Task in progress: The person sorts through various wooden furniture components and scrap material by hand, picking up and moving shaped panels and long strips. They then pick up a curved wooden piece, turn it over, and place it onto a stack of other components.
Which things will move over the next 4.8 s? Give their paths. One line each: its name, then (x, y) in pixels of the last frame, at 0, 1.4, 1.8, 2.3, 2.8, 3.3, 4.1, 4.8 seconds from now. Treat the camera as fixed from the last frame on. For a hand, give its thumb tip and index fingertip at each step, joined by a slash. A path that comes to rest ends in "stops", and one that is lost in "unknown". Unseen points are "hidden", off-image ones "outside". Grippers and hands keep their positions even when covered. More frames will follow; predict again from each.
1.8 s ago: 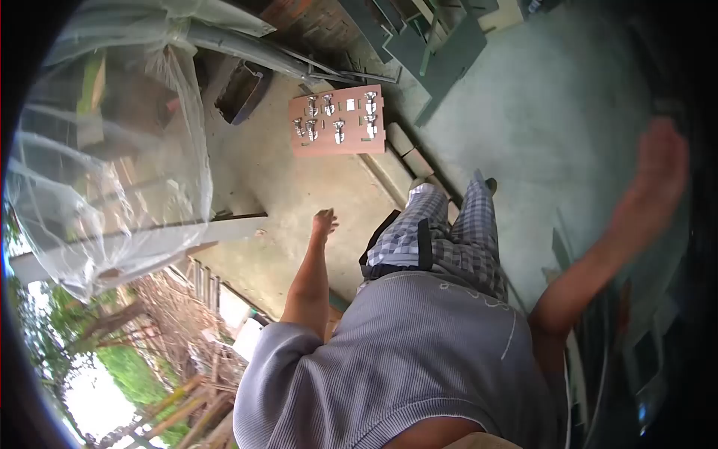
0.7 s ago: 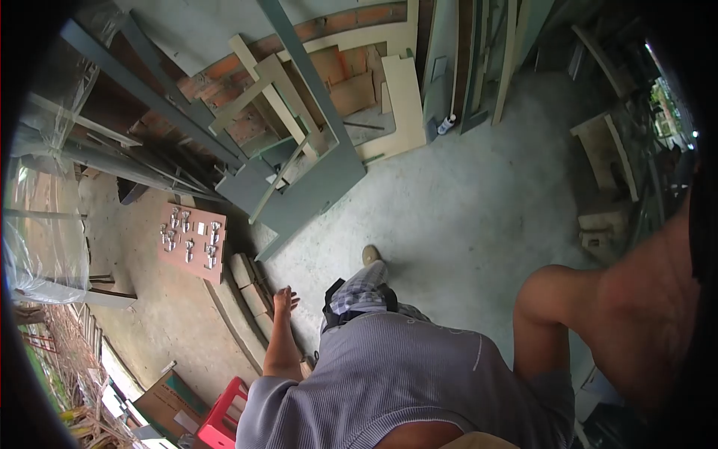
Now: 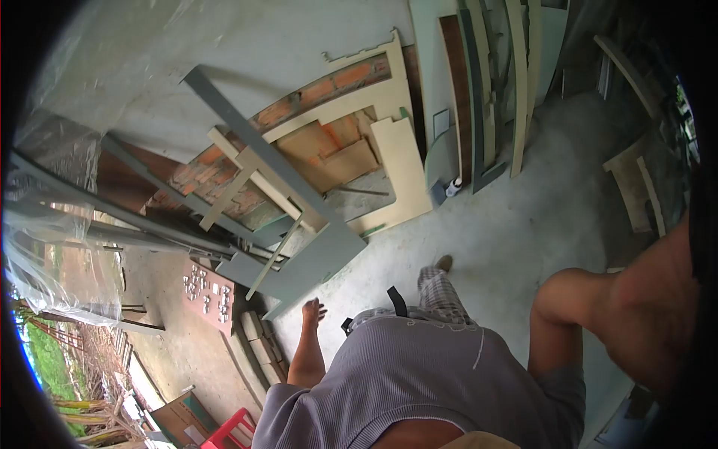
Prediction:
beige stepped panel with green edges: (519, 84) (519, 84) (519, 84) (503, 48) (511, 58) (534, 141) (564, 180) (556, 163)
beige notched L-shaped panel with thin arm: (534, 67) (534, 67) (534, 67) (534, 67) (534, 67) (534, 67) (509, 51) (525, 48)
left hand: (317, 298)/(318, 300) (474, 188)/(471, 197) (558, 223)/(553, 231) (594, 231)/(588, 238) (597, 133)/(589, 141) (601, 78)/(595, 78) (626, 121)/(626, 123) (631, 127)/(629, 132)

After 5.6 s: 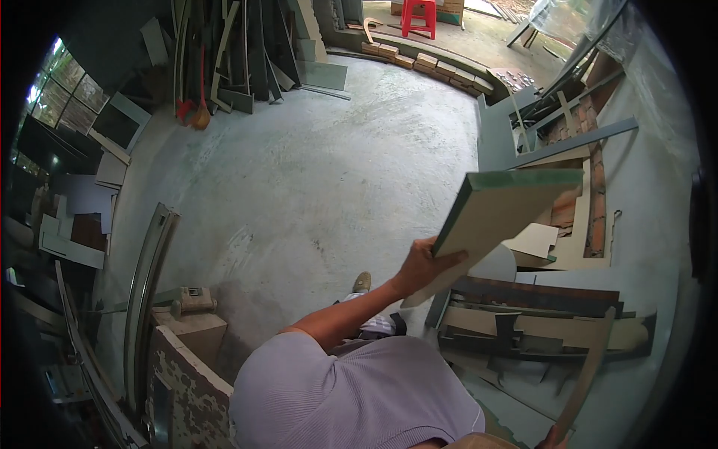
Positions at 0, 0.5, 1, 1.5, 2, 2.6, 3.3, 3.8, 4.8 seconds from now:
beige stepped panel with green edges: (488, 224) (308, 117) (234, 87) (221, 54) (242, 18) outside outside outside outside
beige notched L-shaped panel with thin arm: (522, 424) (511, 374) (514, 207) (467, 63) (424, 5) outside outside outside outside
left hand: (461, 255)/(461, 246) (312, 130)/(312, 134) (255, 82)/(252, 84) (244, 37)/(238, 44) (261, 3)/(256, 9) outside outside outside outside
right hand: (558, 425)/(546, 446) (621, 347)/(621, 356) (594, 113)/(601, 125) (466, 1)/(469, 2) outside outside outside outside outside

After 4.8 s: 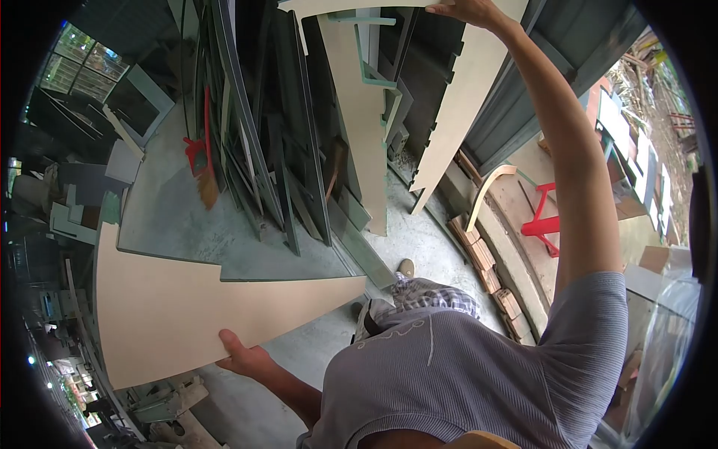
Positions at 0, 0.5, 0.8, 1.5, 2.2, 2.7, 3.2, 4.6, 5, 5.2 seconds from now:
beige stepped panel with green edges: (196, 314) (197, 308) (188, 304) (177, 275) (259, 93) (389, 89) (383, 84) (391, 86) (394, 99) (394, 99)
beige notched L-shaped panel with thin arm: (466, 95) (454, 97) (448, 98) (436, 85) stops
left hand: (220, 331)/(203, 320) (227, 333)/(199, 315) (236, 341)/(188, 317) (239, 313)/(193, 270) (374, 147)/(340, 111) (437, 101)/(426, 96) (422, 73)/(412, 75) (425, 76)/(398, 54) (369, 270)/(366, 262) (382, 283)/(380, 274)
right hand: (429, 11)/outside (424, 9)/outside (427, 4)/outside (445, 80)/(439, 33) (457, 214)/(449, 169) (469, 221)/(469, 207) (480, 244)/(480, 236) (484, 282)/(484, 275) (475, 373)/(468, 374) (485, 429)/(484, 426)

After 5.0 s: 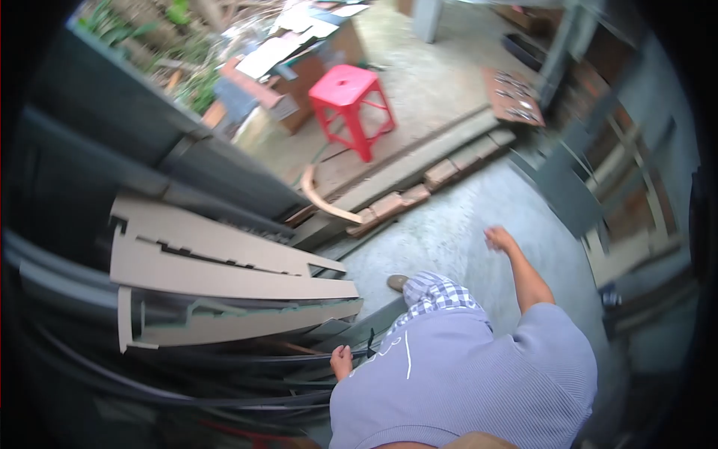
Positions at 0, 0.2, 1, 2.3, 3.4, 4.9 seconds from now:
grey-green cut-out panel with long arm: (589, 202) (589, 202) (589, 202) (589, 202) (643, 188) (665, 183)
left hand: (345, 344)/(339, 344) (342, 343)/(338, 341) (584, 366)/(571, 373) (683, 223)/(678, 221) (660, 140)/(656, 142) (634, 131)/(630, 136)
right hand: (482, 230)/(485, 237) (531, 230)/(531, 228) (622, 355)/(621, 353) (687, 239)/(686, 241) (674, 129)/(667, 132) unknown

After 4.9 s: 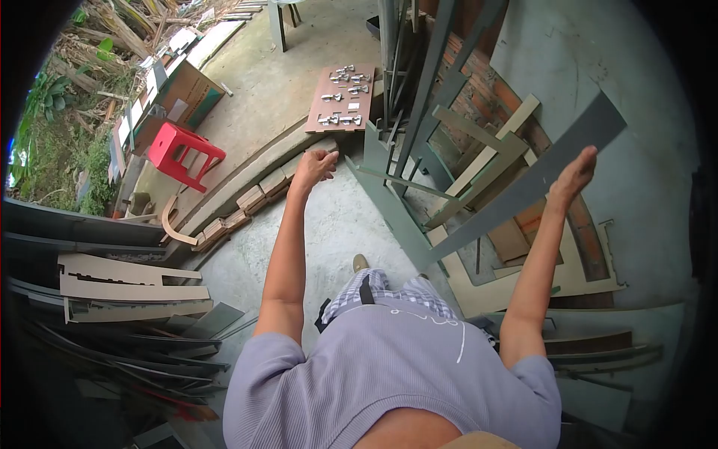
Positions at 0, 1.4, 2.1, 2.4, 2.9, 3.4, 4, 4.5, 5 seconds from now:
grey-green cut-out panel with long arm: (443, 249) (306, 343) (224, 361) (173, 364) (154, 367) (132, 318) (148, 317) (147, 323) (145, 317)
left hand: (338, 152)/(334, 163) (252, 300)/(284, 262) (48, 278)/(50, 266) (54, 348)/(61, 340) (81, 331)/(82, 326) (102, 301)/(97, 297) (172, 335)/(174, 338) (177, 340)/(180, 341) (185, 346)/(189, 349)
right hand: (592, 147)/(588, 146) (372, 248)/(408, 193) (111, 230)/(88, 203) (96, 257)/(79, 241) (105, 279)/(104, 267) (97, 274)/(99, 262) (95, 273)/(99, 251) (99, 303)/(101, 285) (98, 302)/(99, 287)

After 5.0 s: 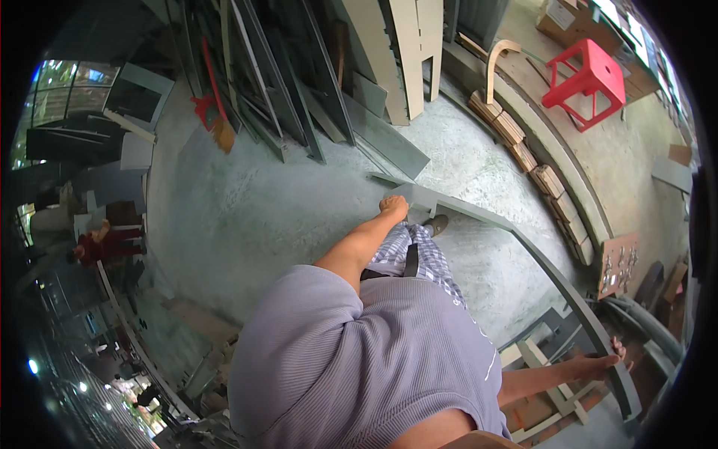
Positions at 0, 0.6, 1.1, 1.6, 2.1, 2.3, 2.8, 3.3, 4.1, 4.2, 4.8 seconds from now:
grey-green cut-out panel with long arm: (516, 230) (460, 226) (357, 199) (335, 230) (274, 263) (263, 274) (255, 262) (273, 285) (274, 272) (278, 277) (281, 273)
left hand: (405, 203)/(399, 205) (350, 194)/(342, 196) (298, 175)/(294, 178) (287, 176)/(281, 176) (270, 195)/(268, 191) (264, 201)/(260, 198) (269, 199)/(271, 193) (282, 211)/(283, 206) (273, 198)/(259, 200) (269, 195)/(255, 197) (250, 169)/(240, 173)
right hand: (629, 343)/(638, 341) (610, 355)/(620, 353) (479, 436)/(514, 428) outside (310, 439)/(342, 444) (291, 443)/outside (273, 432)/(301, 442) (269, 447)/outside (253, 443)/outside (247, 438)/(273, 446) (221, 357)/(260, 386)

